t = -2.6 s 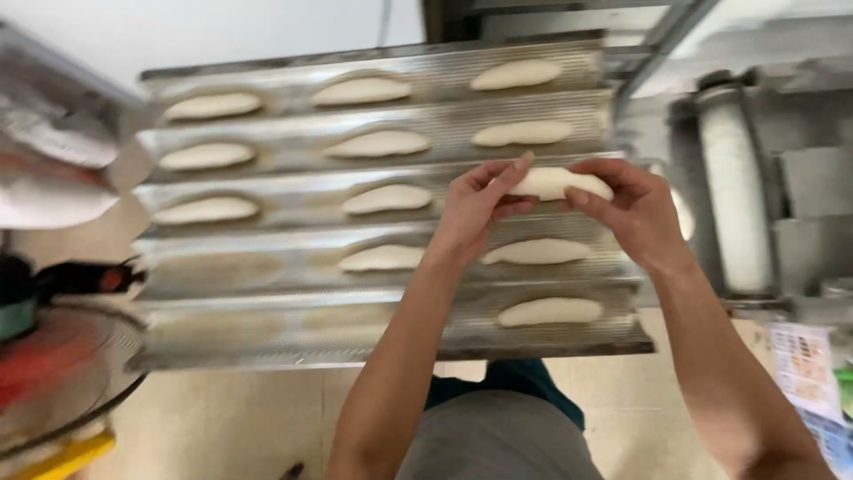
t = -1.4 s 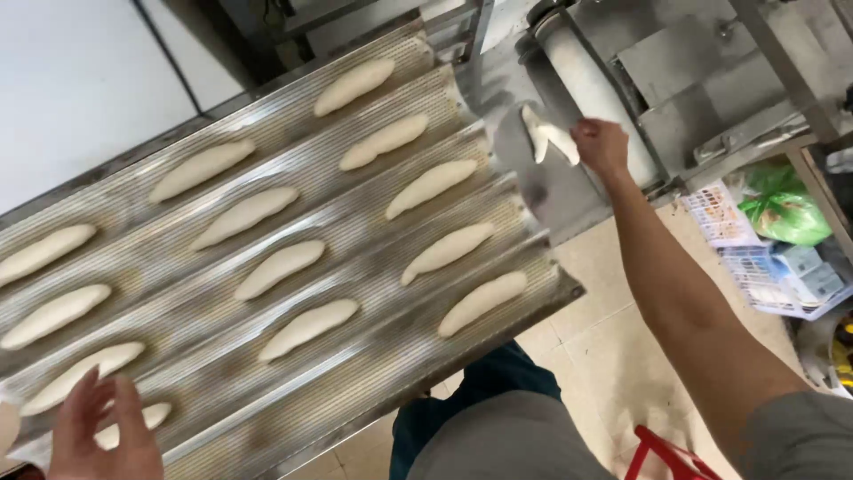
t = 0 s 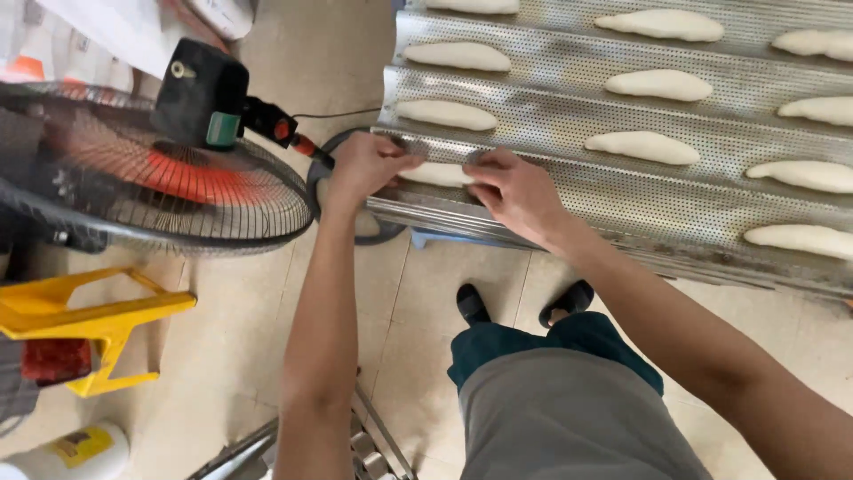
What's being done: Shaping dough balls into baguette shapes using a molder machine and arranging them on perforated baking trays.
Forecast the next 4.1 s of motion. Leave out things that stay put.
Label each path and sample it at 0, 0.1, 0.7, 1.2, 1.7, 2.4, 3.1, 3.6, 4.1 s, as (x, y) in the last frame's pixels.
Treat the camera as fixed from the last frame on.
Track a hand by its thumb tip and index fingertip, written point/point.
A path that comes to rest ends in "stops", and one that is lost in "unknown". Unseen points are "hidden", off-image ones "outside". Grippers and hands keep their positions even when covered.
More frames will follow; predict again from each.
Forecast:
shaped dough roll: (436, 173) (436, 171) (481, 169) stops
shaped dough roll: outside outside outside outside (734, 202) (656, 201) (679, 201) stops
left hand: (423, 169)/(404, 164) (415, 171)/(395, 165) (540, 138)/(534, 127) outside (712, 189)/(687, 181) (612, 188)/(613, 182) (637, 180)/(555, 192) (594, 172)/(522, 189) (618, 182)/(542, 187)
right hand: (472, 191)/(462, 176) (472, 192)/(459, 168) outside outside (732, 223)/(728, 188) (708, 218)/(693, 192) unknown

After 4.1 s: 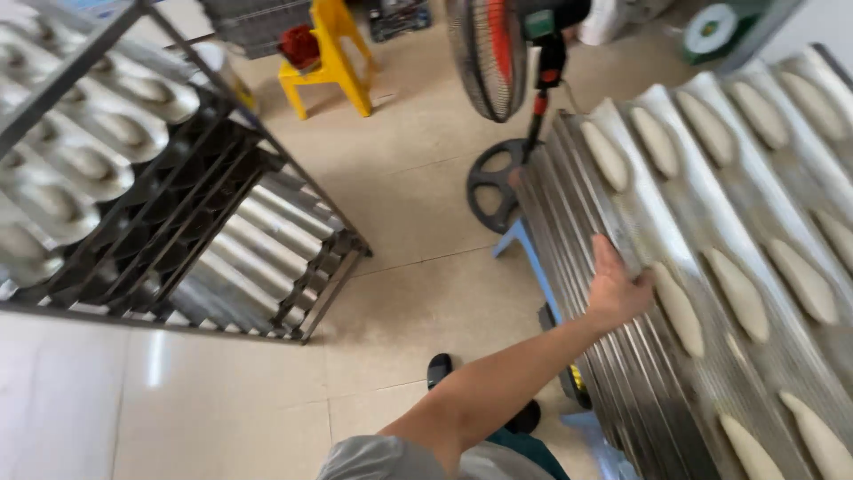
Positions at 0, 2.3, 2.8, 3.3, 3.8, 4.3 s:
perforated baguette tray: (260, 251) (187, 271) (381, 365) (533, 473) (676, 388) outside
left hand: (651, 275)/(599, 233) (190, 466)/(211, 477) (269, 365)/(292, 378) (365, 358)/(372, 359) (507, 300)/(483, 328) outside
right hand: (846, 434)/(816, 391) (306, 317)/(304, 332) outside outside outside outside

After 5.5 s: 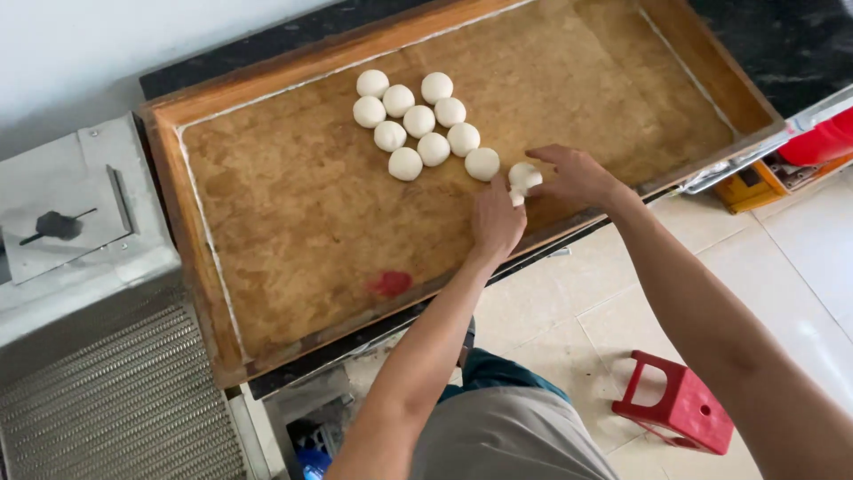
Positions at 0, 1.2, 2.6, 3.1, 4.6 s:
round dough ball: (525, 175) (206, 185) hidden hidden hidden
round dough ball: (514, 196) (260, 255) (159, 206) hidden hidden
round dough ball: (405, 164) (242, 241) hidden hidden hidden
round dough ball: (372, 84) (372, 84) (372, 84) (372, 84) (169, 233)
round dough ball: (369, 112) hidden hidden (471, 133) (233, 259)
left hand: (519, 198)/(504, 185) (229, 249)/(242, 235) (214, 224)/(246, 197) (476, 112)/(456, 114) (214, 254)/(233, 240)
right hand: (534, 193)/(531, 154) (209, 197)/(189, 172) (202, 148)/(196, 131) (506, 105)/(507, 86) (197, 199)/(199, 193)

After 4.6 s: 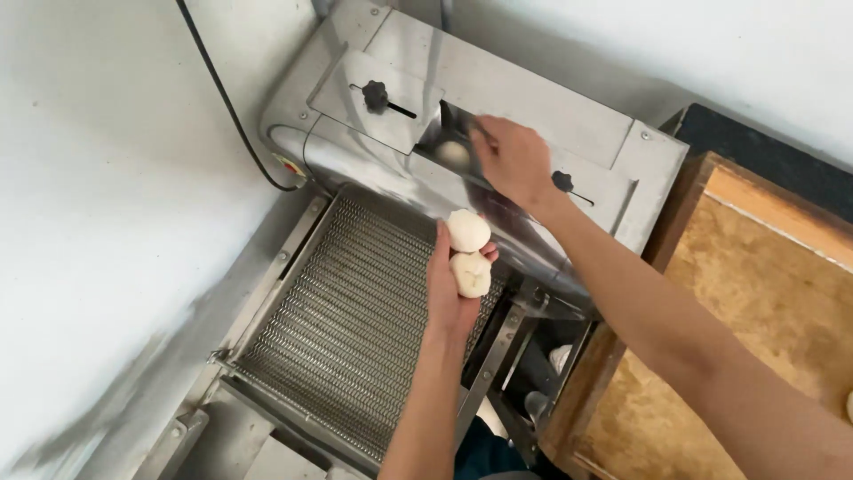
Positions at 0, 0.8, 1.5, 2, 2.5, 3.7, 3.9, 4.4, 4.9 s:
round dough ball: (471, 273) (499, 207) hidden hidden hidden hidden hidden hidden hidden
left hand: (440, 222)/(463, 215) (425, 219)/(453, 187) outside outside outside outside outside outside outside
right hand: (471, 142)/(472, 130) (486, 221)/(497, 179) (453, 230)/(443, 214) outside outside outside outside outside outside

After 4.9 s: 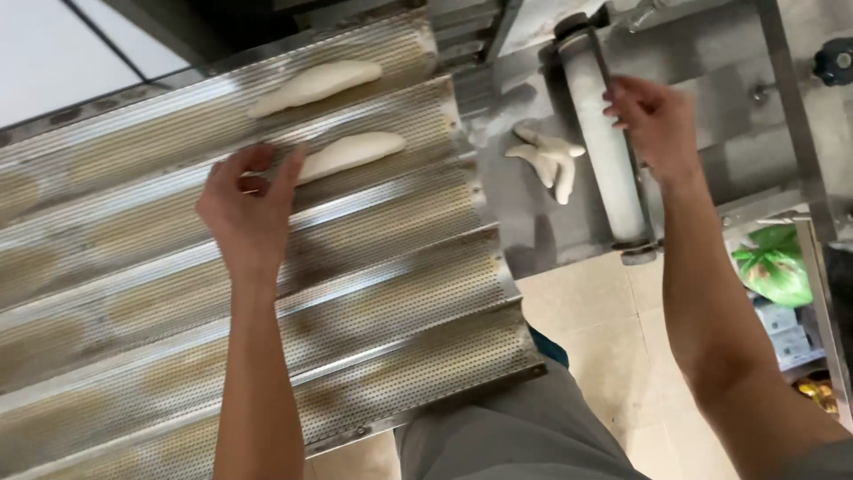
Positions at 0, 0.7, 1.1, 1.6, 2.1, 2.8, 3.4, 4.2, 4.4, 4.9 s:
shaped dough roll: (564, 173) (558, 151) (415, 213) (393, 207) stops
shaped dough roll: hidden hidden hidden (568, 162) (583, 153) (420, 303) (418, 271) stops
shaped dough roll: hidden hidden hidden (544, 139) (544, 139) (544, 139) (545, 132) (470, 346) (441, 340) (438, 335)
left hand: (308, 155)/(276, 153) (517, 163)/(480, 141) (377, 216)/(374, 211) (381, 229)/(347, 223) (480, 195)/(465, 194) (394, 327)/(377, 312) (422, 268)/(404, 270) (450, 378)/(439, 349) (425, 370)/(395, 356) (455, 300)/(428, 294)
right hand: (602, 97)/(602, 86) (580, 161)/(556, 149) (439, 236)/(425, 208) (581, 167)/(587, 156) (580, 142)/(585, 139) (446, 332)/(435, 304) (566, 155)/(567, 138) (507, 361)/(488, 332) (491, 357)/(480, 340) (545, 172)/(552, 150)

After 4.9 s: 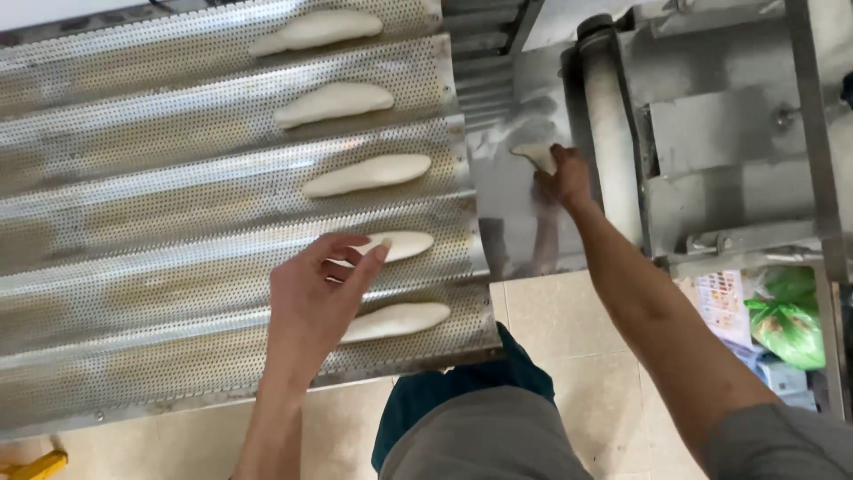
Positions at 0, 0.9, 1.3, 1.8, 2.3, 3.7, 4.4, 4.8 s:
shaped dough roll: (537, 155) (147, 55) (144, 55) hidden hidden hidden hidden hidden
left hand: (388, 255)/(368, 250) (100, 45)/(112, 42) (84, 54)/(87, 48) (601, 240)/(615, 221) outside outside outside outside
right hand: (539, 172)/(551, 152) (153, 60)/(128, 32) (168, 39)/(141, 7) (774, 216)/(777, 190) outside outside outside outside

